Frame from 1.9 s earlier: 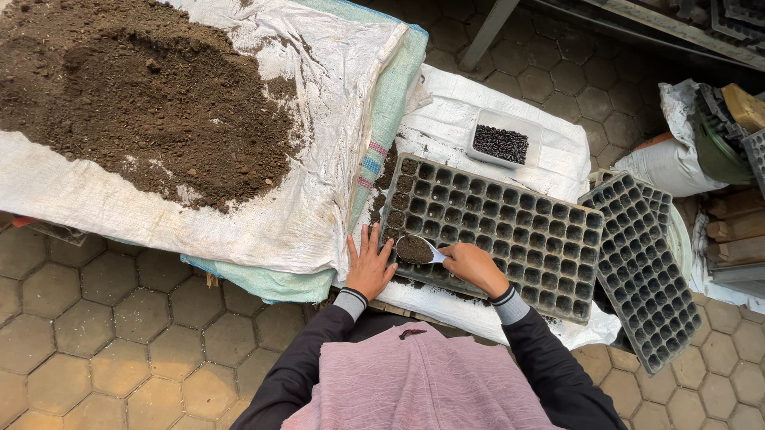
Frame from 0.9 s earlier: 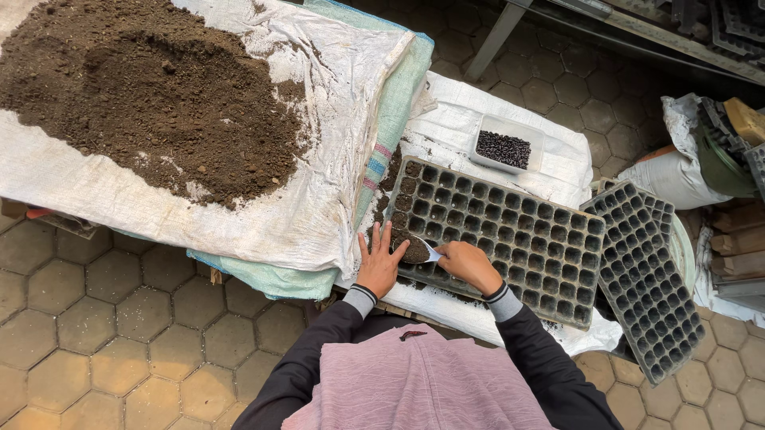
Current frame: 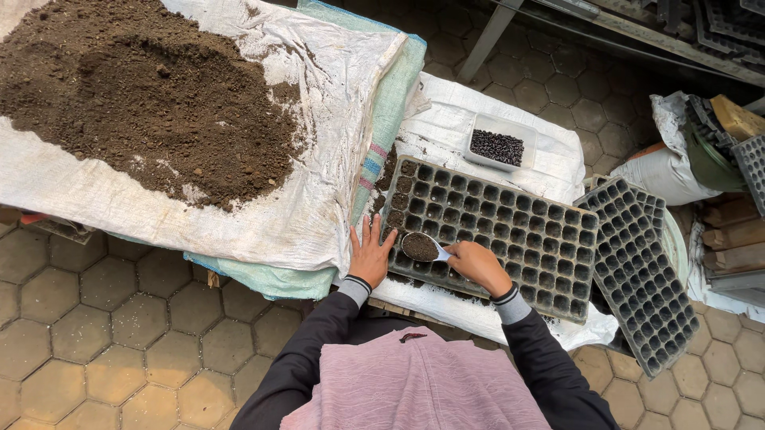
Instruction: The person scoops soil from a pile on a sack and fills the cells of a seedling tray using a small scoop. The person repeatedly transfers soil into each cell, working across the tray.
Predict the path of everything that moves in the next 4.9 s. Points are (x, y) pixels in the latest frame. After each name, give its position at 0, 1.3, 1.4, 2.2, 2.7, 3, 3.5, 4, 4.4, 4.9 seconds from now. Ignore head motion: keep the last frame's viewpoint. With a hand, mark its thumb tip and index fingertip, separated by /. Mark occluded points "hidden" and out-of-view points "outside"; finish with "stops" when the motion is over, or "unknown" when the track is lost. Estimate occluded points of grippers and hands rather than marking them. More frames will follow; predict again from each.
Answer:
small white plastic scoop: (426, 248) (404, 263) (405, 265) stops
left hand: (381, 252)/(394, 228) (379, 282)/(385, 260) (383, 283)/(386, 260) (393, 282)/(388, 257) (396, 280)/(391, 259) (395, 285)/(390, 266) (385, 285)/(390, 267) (386, 282)/(395, 264) (389, 281)/(396, 265) (387, 267)/(399, 243)
right hand: (451, 258)/(442, 250) (431, 268)/(423, 261) (431, 269)/(424, 263) stops

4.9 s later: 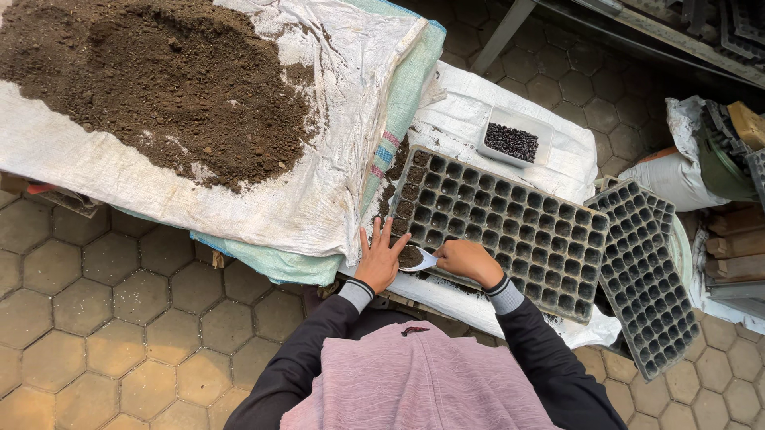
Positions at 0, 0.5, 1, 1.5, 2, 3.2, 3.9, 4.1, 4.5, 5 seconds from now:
small white plastic scoop: (416, 258) (415, 256) (413, 255) (419, 255) (424, 254) (442, 218) (458, 166) stops
left hand: (393, 258)/(406, 235) (379, 257)/(393, 240) (386, 264)/(395, 246) (384, 263)/(389, 243) (380, 257)/(400, 240) (399, 248)/(408, 223) (428, 183)/(441, 156) (431, 181)/(445, 155) (428, 180)/(443, 158) (432, 181)/(448, 160)
right hand: (440, 262)/(435, 258) (442, 262)/(437, 258) (439, 259)/(435, 255) (445, 261)/(442, 255) (451, 262)/(447, 255) (469, 230)/(461, 223) (476, 184)/(475, 181) (476, 183)/(474, 182) stops

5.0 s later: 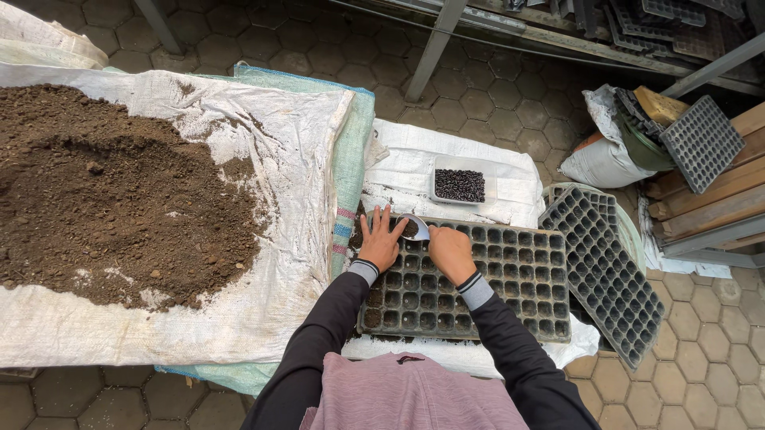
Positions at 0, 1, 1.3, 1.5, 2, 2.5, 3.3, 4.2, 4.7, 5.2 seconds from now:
small white plastic scoop: (415, 228) (410, 226) (405, 225) (406, 224) (412, 224) (338, 213) (109, 218) (130, 229) (272, 212) (405, 231)
left hand: (393, 243)/(404, 219) (391, 245)/(400, 224) (391, 249)/(399, 224) (391, 246)/(394, 220) (393, 253)/(392, 223) (331, 243)/(312, 212) (100, 246)/(71, 227) (118, 250)/(90, 229) (256, 229)/(239, 198) (386, 250)/(382, 222)
right hand: (435, 236)/(434, 234) (431, 238)/(429, 229) (429, 242)/(427, 226) (429, 245)/(425, 224) (437, 253)/(428, 227) (362, 235)/(354, 216) (128, 230)/(129, 216) (160, 239)/(155, 232) (298, 234)/(293, 220) (426, 250)/(418, 238)

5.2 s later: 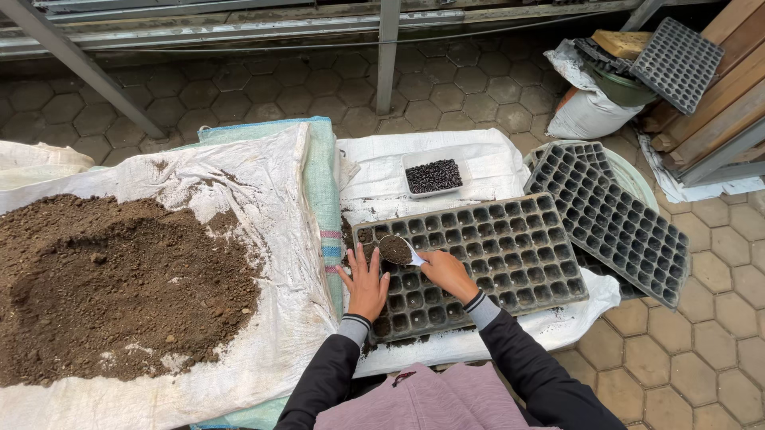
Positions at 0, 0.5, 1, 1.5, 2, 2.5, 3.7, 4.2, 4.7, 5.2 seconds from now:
small white plastic scoop: (400, 251) (401, 243) (405, 243) (406, 243) (417, 245) (410, 246) (409, 243) (423, 250) (409, 252) (407, 254)
left hand: (387, 274)/(375, 248) (402, 268)/(390, 240) (400, 266)/(391, 240) (391, 258)/(380, 236) (383, 252)/(382, 230) (391, 255)/(393, 236) (390, 255)/(379, 235) (392, 244)/(389, 223) (396, 267)/(391, 243) (399, 271)/(388, 247)
right hand: (425, 264)/(415, 254) (428, 254)/(417, 245) (428, 254)/(420, 245) (431, 253)/(421, 245) (442, 255)/(433, 245) (435, 254)/(426, 247) (434, 252)/(425, 245) (447, 259)/(438, 252) (433, 258)/(422, 251) (429, 258)/(421, 251)

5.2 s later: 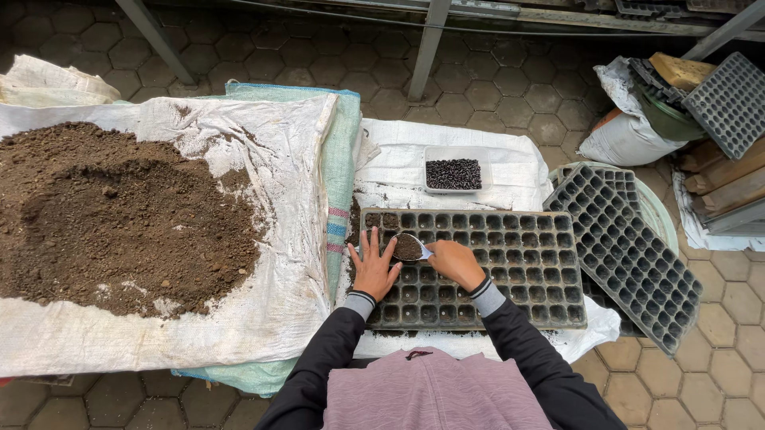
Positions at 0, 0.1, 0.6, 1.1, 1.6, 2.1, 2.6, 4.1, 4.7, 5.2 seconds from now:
left hand: (400, 264)/(393, 239) (402, 270)/(397, 245) (403, 271)/(398, 247) (409, 268)/(406, 241) (405, 242)/(403, 223) (383, 247)/(383, 227) (406, 271)/(402, 246) (406, 264)/(402, 239) (392, 258)/(388, 237) (391, 257)/(389, 235)

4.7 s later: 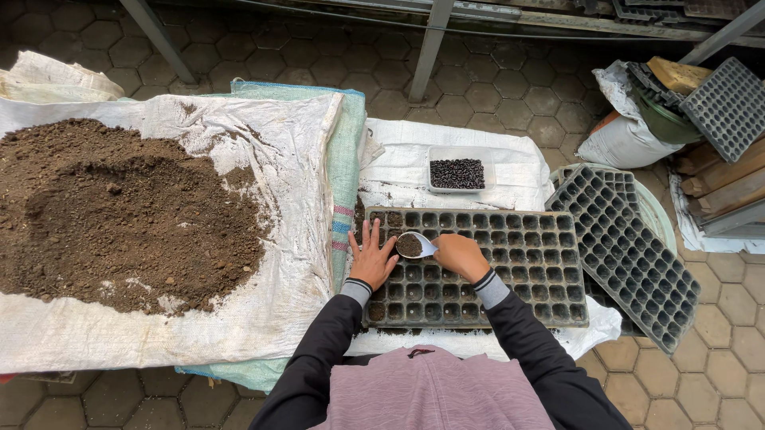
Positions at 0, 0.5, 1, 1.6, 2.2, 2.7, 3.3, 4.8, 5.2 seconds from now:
left hand: (397, 256)/(394, 235) (396, 255)/(394, 233) (399, 267)/(396, 241) (414, 277)/(410, 252) (420, 285)/(418, 260) (417, 284)/(415, 261) (411, 277)/(408, 250) (403, 279)/(392, 251) (403, 273)/(391, 244)
right hand: (439, 253)/(430, 245) (444, 257)/(437, 249) (443, 260)/(437, 253) (440, 260)/(439, 257) (441, 258)/(444, 258) (443, 257)/(443, 257) (439, 259)/(441, 260) (437, 266)/(422, 244) (438, 263)/(426, 244)

